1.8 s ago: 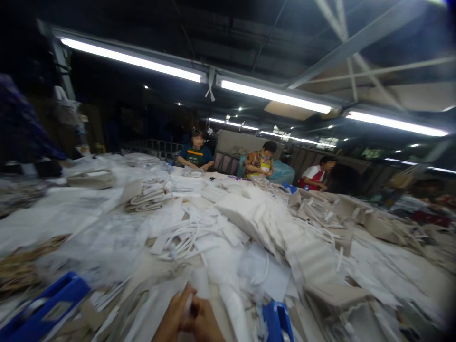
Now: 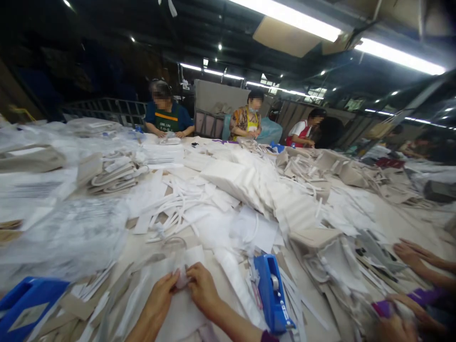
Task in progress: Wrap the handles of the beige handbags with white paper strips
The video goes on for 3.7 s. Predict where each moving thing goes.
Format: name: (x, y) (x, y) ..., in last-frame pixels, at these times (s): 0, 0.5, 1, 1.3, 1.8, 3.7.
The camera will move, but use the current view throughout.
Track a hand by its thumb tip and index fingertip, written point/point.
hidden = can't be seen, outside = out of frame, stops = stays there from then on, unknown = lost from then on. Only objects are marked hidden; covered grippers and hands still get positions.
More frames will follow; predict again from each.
beige handbag: (175, 299) (170, 312) (165, 320) (162, 332) (165, 333) outside
white paper strip: (183, 277) (204, 319) (213, 329) outside (200, 293) (189, 283)
left hand: (183, 269)/(184, 275) (186, 274)/(184, 283) (187, 280)/(187, 287) (188, 281)/(187, 288) (189, 285)/(188, 287) (199, 286)/(198, 285)
right hand: (195, 286)/(185, 280) (208, 279)/(201, 270) (224, 302)/(210, 291) (212, 332)/(194, 333) (197, 319)/(196, 310) (192, 284)/(198, 272)

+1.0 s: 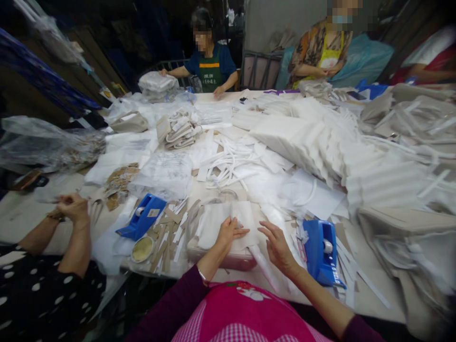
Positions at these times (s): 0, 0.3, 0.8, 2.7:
beige handbag: (222, 237) (221, 243) (223, 244) (217, 251)
white paper strip: (258, 255) (255, 267) (248, 229) (239, 221)
left hand: (238, 217)/(237, 223) (238, 219)/(237, 223) (239, 222)/(238, 223) (247, 224)/(246, 224)
right hand: (269, 241)/(257, 230) (258, 256)/(244, 251) (246, 244)/(245, 239) (242, 221)/(246, 215)

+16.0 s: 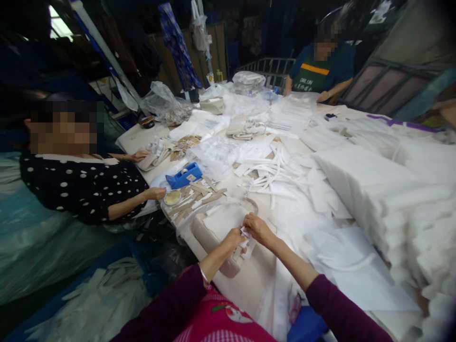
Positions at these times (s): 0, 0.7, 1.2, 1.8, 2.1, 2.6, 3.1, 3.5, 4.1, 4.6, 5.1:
beige handbag: (221, 237) (218, 238) (217, 237) (216, 238) (220, 229) (223, 230) (223, 231) (219, 230) stops
white paper strip: (245, 237) (243, 241) (243, 241) (244, 239) (251, 230) (252, 231) (253, 231) (250, 231) stops
piece of clear tape: hidden hidden hidden hidden hidden hidden outside (284, 299) (247, 234) stops
left hand: (251, 237)/(247, 239) (250, 233)/(246, 239) (249, 231)/(248, 237) (249, 236)/(249, 238) (251, 234)/(249, 237) (256, 236)/(249, 231) (256, 237)/(249, 231) (254, 236)/(247, 231) (251, 233)/(244, 231) (249, 230)/(244, 231) (247, 225)/(245, 231)
right hand: (247, 228)/(245, 231) (243, 229)/(239, 228) (240, 232)/(242, 234) (264, 243)/(245, 231) (300, 250)/(295, 234) outside outside outside (250, 235)/(250, 238) stops

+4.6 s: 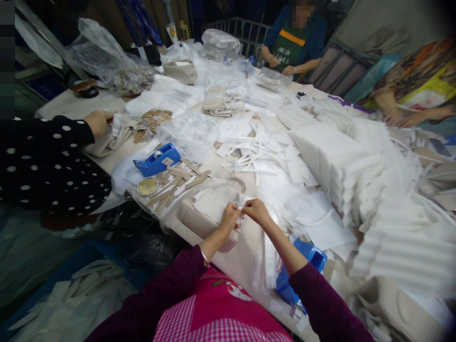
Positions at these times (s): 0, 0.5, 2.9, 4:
beige handbag: (208, 216) (209, 213) (218, 201) (212, 220)
white paper strip: (241, 206) (241, 207) (237, 191) hidden
left hand: (243, 208)/(238, 210) (241, 204)/(238, 209) (181, 198)/(185, 195) (198, 200)/(203, 203)
right hand: (245, 211)/(245, 214) (244, 210)/(246, 215) (248, 212)/(249, 208) (217, 159)/(217, 164)

